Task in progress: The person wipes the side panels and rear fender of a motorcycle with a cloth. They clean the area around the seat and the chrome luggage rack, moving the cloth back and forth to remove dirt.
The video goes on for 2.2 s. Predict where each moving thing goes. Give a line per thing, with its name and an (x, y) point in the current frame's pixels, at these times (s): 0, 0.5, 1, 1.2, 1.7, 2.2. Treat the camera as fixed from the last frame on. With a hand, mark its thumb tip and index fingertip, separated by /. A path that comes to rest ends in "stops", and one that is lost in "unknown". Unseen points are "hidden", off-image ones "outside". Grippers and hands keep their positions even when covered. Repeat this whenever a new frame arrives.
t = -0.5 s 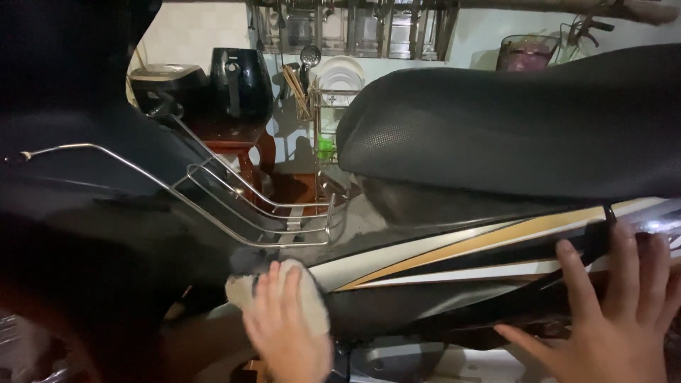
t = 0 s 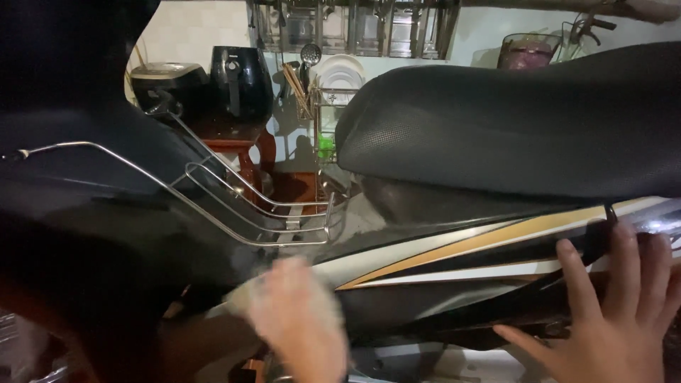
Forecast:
beige cleaning cloth: (289, 298) (341, 289) (397, 291) (288, 292) (264, 299) (308, 292)
left hand: (323, 292)/(317, 263) (373, 290)/(366, 258) (382, 308)/(406, 261) (325, 309)/(318, 276) (303, 312)/(286, 269) (341, 291)/(335, 263)
right hand: (502, 335)/(564, 244) (499, 327)/(564, 241) (505, 322)/(573, 242) (504, 329)/(567, 239) (503, 331)/(563, 238) (498, 334)/(561, 242)

